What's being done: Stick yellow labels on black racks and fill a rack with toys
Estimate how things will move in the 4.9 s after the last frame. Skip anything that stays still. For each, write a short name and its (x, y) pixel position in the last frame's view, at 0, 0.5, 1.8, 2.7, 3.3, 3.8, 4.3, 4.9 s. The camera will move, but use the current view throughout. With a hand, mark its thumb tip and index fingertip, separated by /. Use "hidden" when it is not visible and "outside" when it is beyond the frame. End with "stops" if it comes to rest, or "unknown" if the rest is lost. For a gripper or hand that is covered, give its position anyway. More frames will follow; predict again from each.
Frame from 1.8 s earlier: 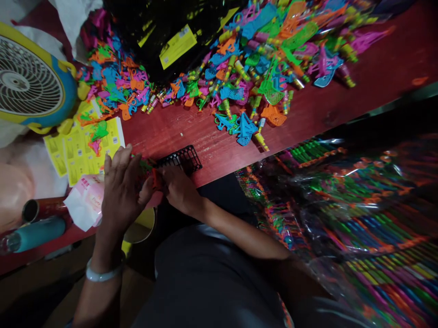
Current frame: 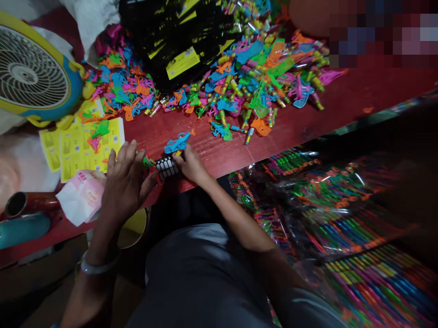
blue plastic toy: (177, 144) (149, 159) (143, 156) (143, 156) (143, 156) (143, 156) hidden hidden
green and blue plastic toy: (222, 131) (222, 131) hidden (157, 168) (160, 169) (155, 165) stops
green and blue toy gun: hidden hidden hidden (219, 128) (219, 128) (219, 128) (219, 128) (178, 146)
right hand: (174, 155)/(174, 149) (152, 165)/(151, 162) unknown

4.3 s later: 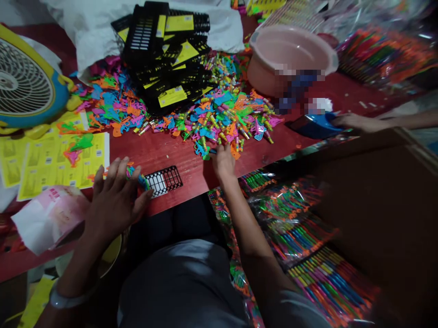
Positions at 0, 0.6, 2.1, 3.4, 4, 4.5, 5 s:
green and blue toy gun: (204, 150) (167, 164) (141, 174) (141, 174) (141, 174) hidden hidden
orange plastic toy: (235, 151) (235, 151) (235, 151) (163, 171) (169, 174) (165, 180) (151, 189)
left hand: (148, 191)/(145, 168) (147, 192)/(144, 169) (145, 191)/(153, 173) stops
right hand: (209, 154)/(210, 150) (157, 170)/(154, 167) (169, 163)/(167, 162) (160, 185)/(165, 180) (160, 182)/(161, 178) (158, 192)/(157, 192) (155, 195)/(151, 191)

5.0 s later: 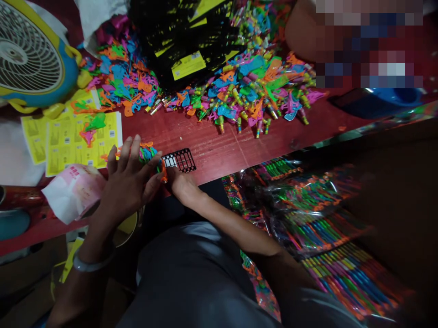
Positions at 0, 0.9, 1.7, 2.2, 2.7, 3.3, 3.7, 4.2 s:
blue and green plastic toy: hidden hidden (226, 109) (226, 109) (209, 133) (171, 146) (155, 156) (156, 158)
left hand: (159, 175)/(164, 155) (166, 177)/(162, 150) (172, 175)/(164, 145) (169, 177)/(166, 162) (167, 179)/(164, 168) (167, 182)/(164, 168) (167, 183)/(161, 170) (166, 181)/(164, 166)
right hand: (168, 177)/(164, 174) (168, 177)/(164, 175) (167, 176)/(164, 174) (193, 149)/(190, 147) (209, 150)/(210, 151) (165, 158)/(159, 157) (158, 161)/(152, 159) (177, 142)/(172, 140)

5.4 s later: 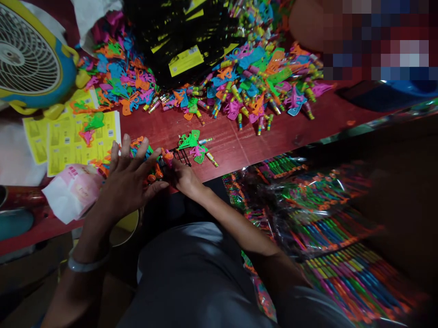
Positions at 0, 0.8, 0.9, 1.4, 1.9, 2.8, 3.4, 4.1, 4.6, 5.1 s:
pink and orange plastic toy: (168, 159) (159, 169) (160, 169) (163, 166) hidden hidden hidden hidden hidden hidden
green plastic toy: (190, 140) (190, 140) (190, 140) (201, 124) (155, 132) (156, 133) (164, 145) (146, 155) (150, 162) (150, 162)
pink and green plastic toy: (199, 153) (199, 153) (199, 153) (199, 153) (199, 153) (199, 153) (199, 153) (199, 153) (197, 151) (184, 159)
left hand: (166, 185)/(163, 150) (166, 184)/(167, 159) (164, 181)/(163, 162) (162, 179)/(162, 165) (162, 177)/(161, 163) (158, 186)/(158, 170) (156, 185)/(158, 171) (159, 186)/(163, 170) (160, 186)/(162, 172) (158, 181)/(160, 163)
right hand: (171, 172)/(164, 169) (166, 175)/(160, 174) (175, 171)/(165, 170) (196, 141)/(191, 133) (165, 139)/(167, 142) (172, 136)/(167, 133) (163, 159)/(153, 154) (157, 163)/(154, 159) (206, 158)/(208, 156) (174, 174)/(176, 175)

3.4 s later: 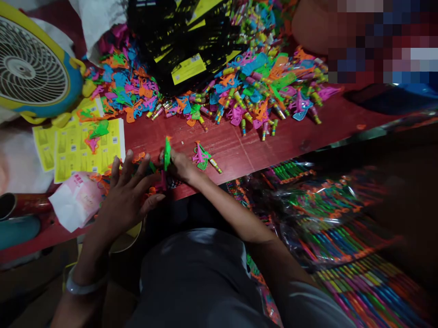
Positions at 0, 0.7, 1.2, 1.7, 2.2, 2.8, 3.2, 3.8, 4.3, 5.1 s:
green plastic toy: (167, 154) (149, 165) (153, 175) (153, 175) (153, 175) hidden hidden hidden hidden hidden
pink and green plastic toy: (202, 158) (202, 158) (200, 159) (187, 169) (179, 175) (171, 181) (162, 174) (162, 174) hidden hidden
left hand: (159, 194)/(161, 180) (162, 195)/(166, 178) (163, 195)/(165, 181) (161, 190)/(163, 172) (157, 189)/(160, 162) (167, 195)/(170, 174) (164, 189)/(165, 178) (165, 189)/(165, 178) (163, 187)/(165, 177) (166, 188)/(169, 176)
right hand: (166, 166)/(156, 161) (160, 170)/(157, 166) (209, 165)/(211, 162) (177, 181)/(179, 182) (175, 184)/(173, 185) (174, 188)/(167, 187) (205, 129)/(207, 123) (217, 162)/(217, 159) unknown

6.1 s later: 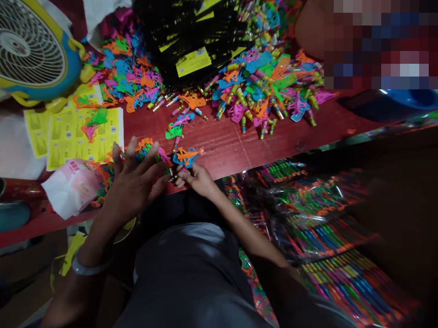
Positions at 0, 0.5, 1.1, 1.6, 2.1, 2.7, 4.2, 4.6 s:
blue and orange plastic toy: (185, 157) (174, 170) (172, 167) (172, 167) (172, 167) (172, 167) hidden hidden
blue and pink plastic toy: (183, 119) (183, 119) (183, 119) hidden hidden (207, 114) (179, 140) (177, 150)
orange toy gun: (193, 101) (193, 101) (193, 101) (203, 101) (203, 115) hidden (211, 113) (211, 113)
left hand: (165, 177)/(170, 170) (165, 178)/(171, 169) (174, 179)/(172, 166) (171, 176)/(172, 168) (171, 176)/(171, 166) stops
right hand: (176, 171)/(181, 171) (180, 177)/(173, 175) (189, 145)/(181, 145) (187, 118)/(180, 115) (213, 131)/(206, 128) (220, 127)/(217, 124) (172, 154)/(165, 149) (166, 155)/(164, 156)

